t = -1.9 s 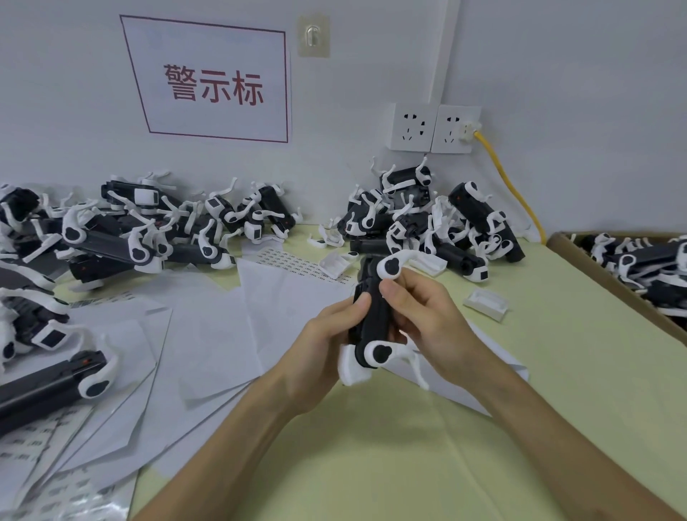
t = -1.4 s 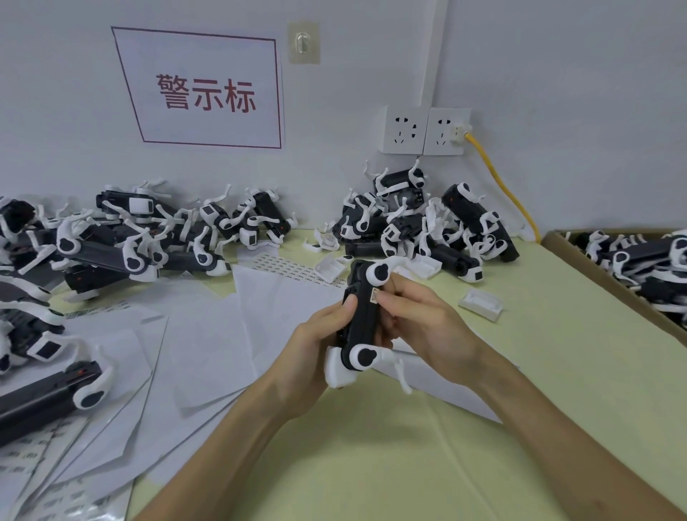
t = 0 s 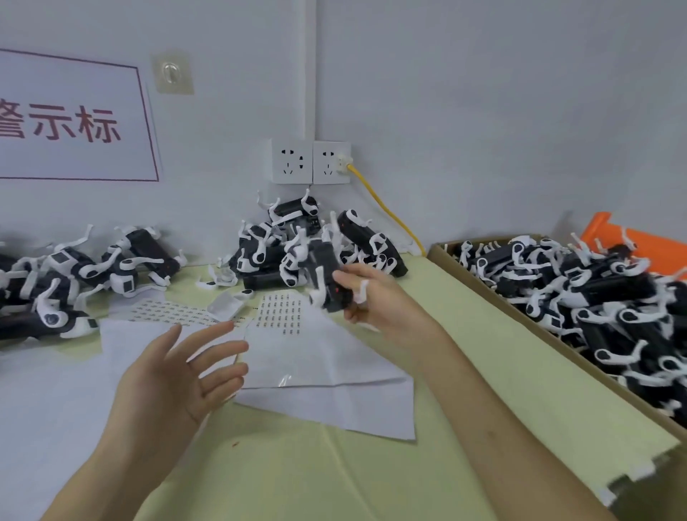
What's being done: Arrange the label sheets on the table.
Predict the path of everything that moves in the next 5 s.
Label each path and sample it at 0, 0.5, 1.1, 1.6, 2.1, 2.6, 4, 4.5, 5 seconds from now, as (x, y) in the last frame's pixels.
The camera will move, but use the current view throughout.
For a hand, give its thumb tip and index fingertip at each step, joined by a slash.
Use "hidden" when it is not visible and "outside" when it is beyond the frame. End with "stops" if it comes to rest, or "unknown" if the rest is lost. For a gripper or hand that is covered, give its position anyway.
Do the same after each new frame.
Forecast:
black and white robot dog toy: (327, 274) (509, 229) hidden hidden hidden hidden hidden hidden hidden
white label sheet with a small patch of labels: (317, 360) (317, 360) (317, 360) (317, 360) (317, 360) (315, 365) (273, 365) (314, 298) (384, 286)
white label sheet with a wide band of labels: (150, 333) (150, 333) (150, 333) (150, 333) (150, 333) (150, 333) (150, 333) (150, 333) (161, 346)
left hand: (184, 322)/(236, 324) (190, 329)/(235, 335) (211, 356)/(229, 355) outside (23, 402)/outside (13, 385)/(36, 307) (209, 355)/(215, 361) (157, 318)/(182, 347) (200, 386)/(192, 391)
right hand: (332, 277)/(331, 278) (367, 283)/(359, 277) (277, 353)/(270, 329) (279, 355)/(271, 332) (279, 354)/(270, 333) (280, 366)/(270, 344) (274, 316)/(278, 302) (345, 260)/(332, 258) (418, 261)/(406, 257)

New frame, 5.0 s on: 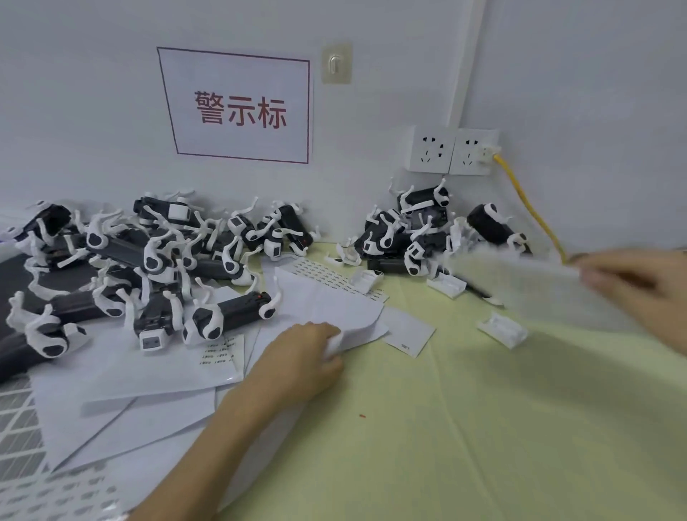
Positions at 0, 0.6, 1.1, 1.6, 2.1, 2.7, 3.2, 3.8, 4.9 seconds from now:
white label sheet with a small patch of labels: (542, 290) (618, 368) stops
white label sheet with a wide band of labels: (322, 306) (312, 261) (390, 273) (413, 306) (385, 312) (399, 324) (388, 358) (397, 236) (438, 390)
left hand: (336, 349)/(328, 351) (272, 263)/(285, 277) (339, 352)/(338, 336) (339, 313)/(345, 310) (294, 279)/(308, 278) (312, 314)/(292, 253) (311, 301)/(317, 236) (288, 263)/(310, 249) (385, 445)/(393, 382)
right hand: (590, 270)/(570, 263) (380, 307)/(378, 340) (435, 299)/(431, 279) (450, 292)/(455, 263) (390, 349)/(412, 251) (439, 296)/(441, 249) (426, 331)/(419, 291) (495, 258)/(472, 237) (433, 454)/(403, 403)

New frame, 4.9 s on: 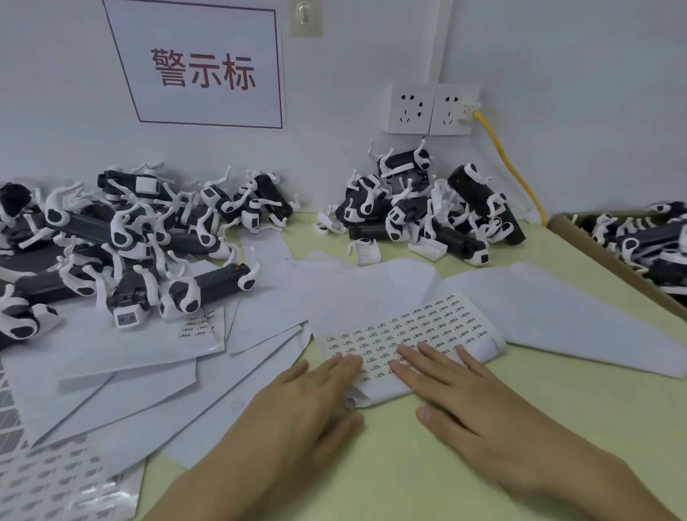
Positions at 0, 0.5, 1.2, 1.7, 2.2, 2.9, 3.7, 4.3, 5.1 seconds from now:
white label sheet with a wide band of labels: (408, 342) (409, 342) (400, 347) (402, 338) (417, 326) (433, 325) (465, 336) (448, 347) (446, 347)
left hand: (365, 400)/(373, 342) (395, 462)/(382, 432) (402, 472)/(377, 454) (349, 355)/(345, 302) (354, 325)/(355, 327) (367, 323)/(364, 291) (398, 387)/(401, 400) (388, 383)/(405, 334) (340, 392)/(370, 415)
right hand: (412, 406)/(383, 362) (423, 418)/(387, 382) (495, 367)/(463, 328) (468, 321)/(458, 302) (371, 328)/(359, 301) (367, 312)/(371, 298) (387, 299)/(391, 305) (384, 324)/(373, 315) (374, 320)/(369, 317)

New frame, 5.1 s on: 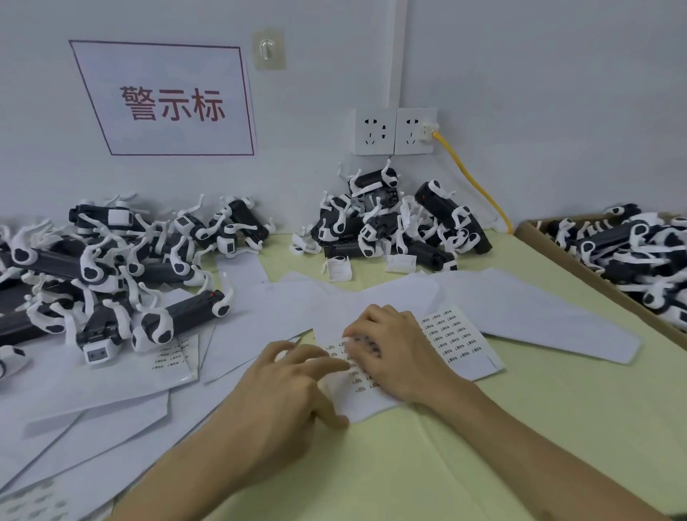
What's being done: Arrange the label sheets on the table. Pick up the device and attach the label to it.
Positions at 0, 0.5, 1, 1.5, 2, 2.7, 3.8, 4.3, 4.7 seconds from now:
black and white robot dog toy: (184, 316) (184, 316) (184, 316) (184, 316) (184, 316) (184, 316) (184, 316) (185, 315) (219, 270)
white label sheet with a wide band of labels: (413, 360) (409, 349) (401, 340) (399, 340) (397, 346) (379, 358) stops
left hand: (311, 413)/(342, 434) (329, 336)/(335, 343) (332, 331)/(343, 331) (342, 330)/(345, 334) (337, 337)/(342, 333) (335, 319)/(339, 317) (331, 324)/(332, 327) (218, 324)/(205, 302) (226, 270)/(227, 253)
right hand: (346, 338)/(343, 335) (349, 324)/(352, 310) (337, 334)/(342, 316) (343, 331)/(346, 328) (351, 320)/(351, 323) (346, 332)/(338, 303) (344, 329)/(349, 332) (352, 316)/(352, 321) (345, 308)/(344, 295)

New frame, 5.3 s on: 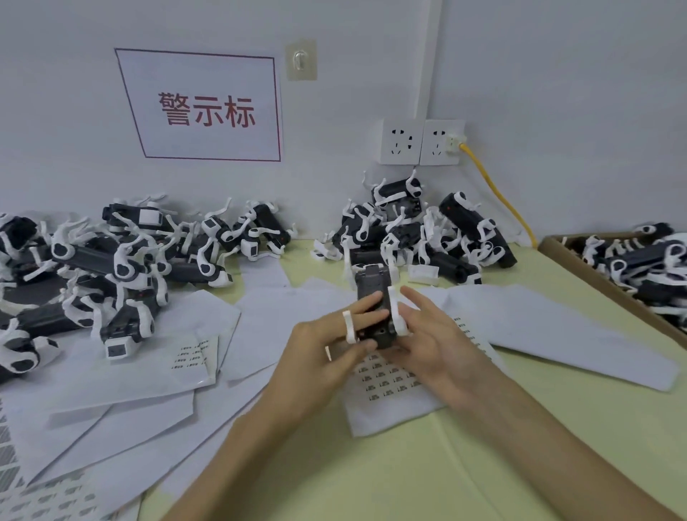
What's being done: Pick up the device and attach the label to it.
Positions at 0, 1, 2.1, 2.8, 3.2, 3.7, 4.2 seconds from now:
black and white robot dog toy: (375, 301) (372, 321) (357, 324) (366, 333) (365, 333) (366, 332) (337, 310)
left hand: (370, 338)/(384, 305) (306, 277)/(359, 321) (354, 324)/(369, 307) (362, 335)/(374, 315) (361, 336)/(374, 316) (359, 336)/(370, 316) (336, 307)/(362, 302)
right hand: (390, 309)/(390, 286) (387, 336)/(409, 248) (389, 313)/(386, 321) (389, 314)/(389, 323) (388, 314)/(388, 323) (388, 317)/(388, 329) (369, 333)/(360, 316)

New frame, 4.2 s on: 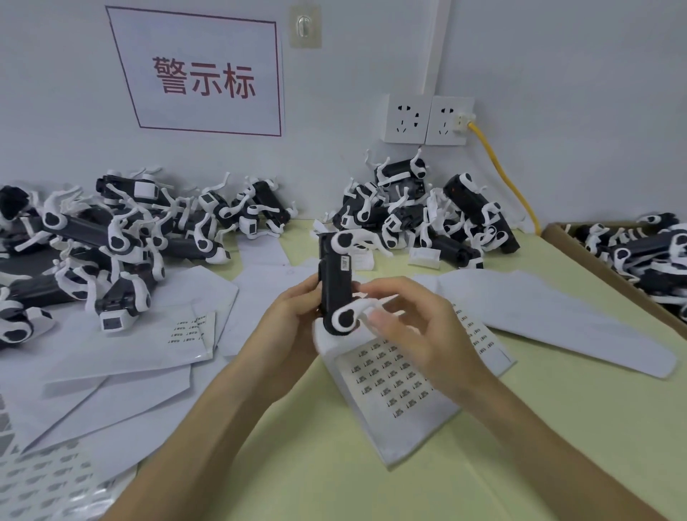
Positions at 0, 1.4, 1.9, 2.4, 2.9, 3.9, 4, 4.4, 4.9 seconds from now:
black and white robot dog toy: (337, 288) (338, 304) (338, 308) (336, 294) (359, 304) (625, 251) stops
left hand: (336, 285)/(363, 280) (342, 273)/(351, 306) (347, 282)/(361, 297) (348, 281)/(352, 290) (366, 297)/(374, 324) (281, 266)/(291, 263) (261, 267)/(259, 262) (216, 297)/(182, 274) (178, 297)/(154, 286)
right hand: (370, 312)/(361, 294) (363, 325)/(353, 312) (360, 329)/(350, 315) (370, 316)/(355, 296) (441, 258)/(395, 248) (480, 256)/(463, 250) (467, 265)/(449, 259) (450, 273)/(432, 276) (444, 276)/(426, 282)

